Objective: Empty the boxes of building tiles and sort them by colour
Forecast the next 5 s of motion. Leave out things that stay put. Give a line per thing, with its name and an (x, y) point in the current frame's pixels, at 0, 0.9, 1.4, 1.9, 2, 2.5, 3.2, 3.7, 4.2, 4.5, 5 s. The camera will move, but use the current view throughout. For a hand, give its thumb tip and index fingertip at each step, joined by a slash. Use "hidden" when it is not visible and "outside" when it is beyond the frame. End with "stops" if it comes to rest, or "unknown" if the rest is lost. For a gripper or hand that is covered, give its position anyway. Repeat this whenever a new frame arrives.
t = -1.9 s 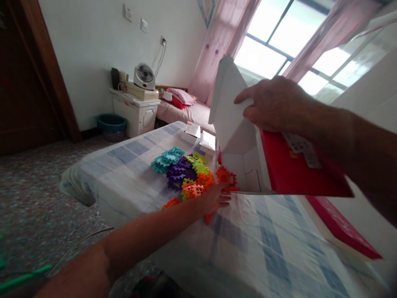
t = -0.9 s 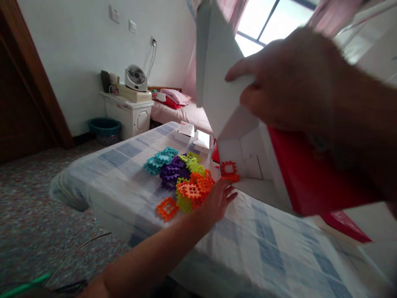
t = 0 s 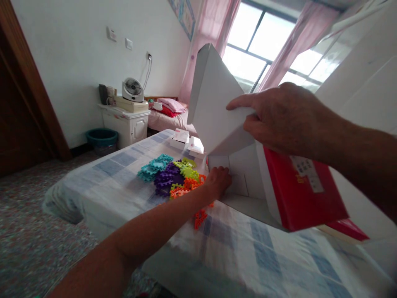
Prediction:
red shoebox with hinged lid: (265, 170) (264, 171) (264, 171) (253, 170) stops
flat red box lid: (349, 230) (349, 230) (349, 230) (349, 230) (349, 230) (349, 230) (349, 230) (351, 207) (340, 204) (334, 202) (366, 197)
left hand: (225, 184)/(225, 182) (183, 167)/(185, 161) (166, 164)/(165, 160) (156, 159)/(152, 155) (159, 158)/(155, 155) (185, 175)/(191, 165) (274, 268)/(281, 257) (262, 255)/(270, 250) (254, 252)/(268, 248) (256, 255)/(266, 247) (257, 254)/(267, 248)

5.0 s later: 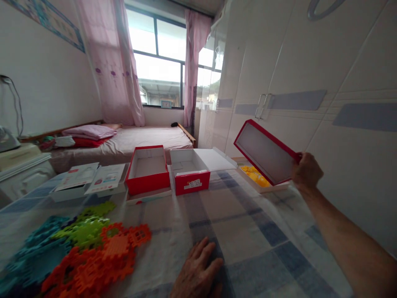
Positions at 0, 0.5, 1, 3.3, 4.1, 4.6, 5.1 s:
flat red box lid: (267, 153) (279, 177) (255, 224) (255, 229) stops
shallow beige box tray: (257, 178) (257, 178) (257, 178) (160, 199) (88, 190) (117, 183) (210, 196)
left hand: (215, 282)/(222, 262) (215, 285)/(224, 264) (211, 282)/(224, 263) (128, 268)/(156, 247) (93, 265)/(126, 244) (106, 259)/(142, 233) (151, 236)/(178, 232)
right hand: (295, 158)/(298, 153) (315, 190)/(307, 185) (290, 222)/(283, 224) unknown

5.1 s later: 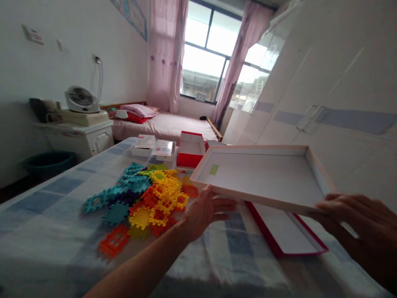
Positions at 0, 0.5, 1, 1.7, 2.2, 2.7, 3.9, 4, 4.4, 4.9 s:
flat red box lid: (288, 231) (288, 231) (288, 231) (277, 213) (269, 194) (253, 174) stops
shallow beige box tray: (261, 175) (321, 186) (296, 180) (280, 176) stops
pile of colourful building tiles: (146, 201) (146, 201) (146, 201) (146, 201) (146, 201) (146, 201) (146, 201) (146, 201) (155, 201) (164, 202)
left hand: (213, 188)/(228, 193) (229, 217)/(233, 216) (223, 226)/(231, 218) (223, 227)/(232, 218) (223, 229)/(232, 219) (227, 230)/(233, 219) (118, 195)/(119, 186) (119, 195)/(119, 186) (122, 193)/(121, 184) (158, 182)/(156, 173)
right hand: (330, 222)/(322, 216) (335, 206)/(334, 208) (297, 194)/(298, 191) (315, 229)/(310, 231) (296, 211)/(294, 213) (262, 183)/(263, 182) (199, 173)/(197, 171) (197, 170)/(197, 170) (188, 174)/(189, 170) (185, 199)/(186, 185)

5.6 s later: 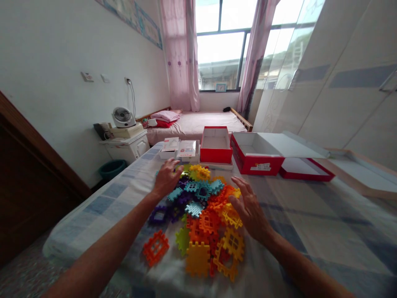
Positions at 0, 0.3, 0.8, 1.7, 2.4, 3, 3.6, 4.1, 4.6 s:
pile of colourful building tiles: (200, 211) (198, 202) (200, 205) (207, 208) (209, 211) (208, 213) (216, 206) (218, 205) (222, 210)
left hand: (183, 167)/(181, 163) (173, 169)/(172, 167) (199, 176)/(200, 171) (199, 167)/(195, 161) (237, 188)/(241, 178) (172, 255)/(179, 206) (207, 206)/(208, 185) (190, 185)/(185, 175) (241, 190)/(239, 178)
right hand: (231, 197)/(231, 180) (197, 292)/(180, 260) (209, 232)/(203, 223) (231, 201)/(228, 194) (243, 190)/(244, 184) (244, 188)/(247, 179) (246, 187)/(248, 179) (244, 203)/(244, 184) (249, 198)/(248, 182)

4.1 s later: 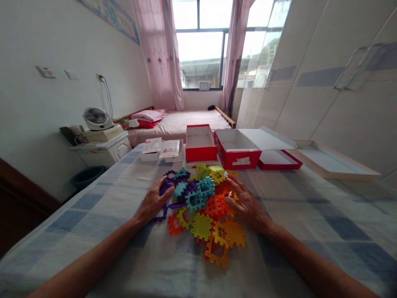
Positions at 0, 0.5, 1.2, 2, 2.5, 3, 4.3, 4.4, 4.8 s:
pile of colourful building tiles: (202, 203) (204, 207) (203, 200) (203, 208) (207, 210) (205, 206) (206, 208) stops
left hand: (172, 186)/(168, 176) (223, 186)/(221, 174) (229, 247)/(232, 241) (233, 188)/(235, 178) (227, 181)/(228, 175) (219, 237)/(227, 202) (194, 169)/(192, 166) (198, 170)/(197, 168) (221, 262)/(234, 220)
right hand: (226, 197)/(226, 180) (231, 192)/(229, 177) (240, 187)/(234, 178) (241, 187)/(236, 177) (241, 185)/(237, 176) (241, 185)/(237, 176) (243, 184)/(241, 176) stops

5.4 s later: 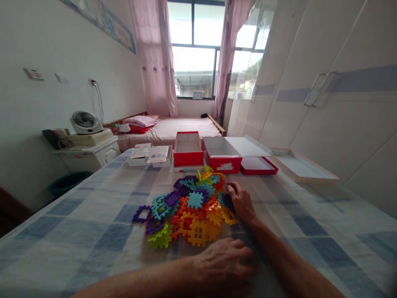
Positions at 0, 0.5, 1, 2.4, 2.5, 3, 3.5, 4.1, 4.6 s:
yellow building tile: hidden (220, 191) (226, 189) (280, 189) (288, 193) stops
left hand: (254, 293)/(248, 278) (258, 281)/(255, 264) (261, 294)/(259, 276) (243, 268)/(241, 269) (244, 269)/(241, 269) (241, 266)/(237, 266) (242, 267)/(237, 264) stops
right hand: (229, 186)/(225, 185) (225, 178)/(220, 173) (228, 186)/(228, 189) (273, 180)/(272, 175) (251, 179)/(248, 175) (224, 182)/(223, 181) (210, 170)/(209, 174) (199, 181)/(201, 177) (211, 167)/(209, 169)

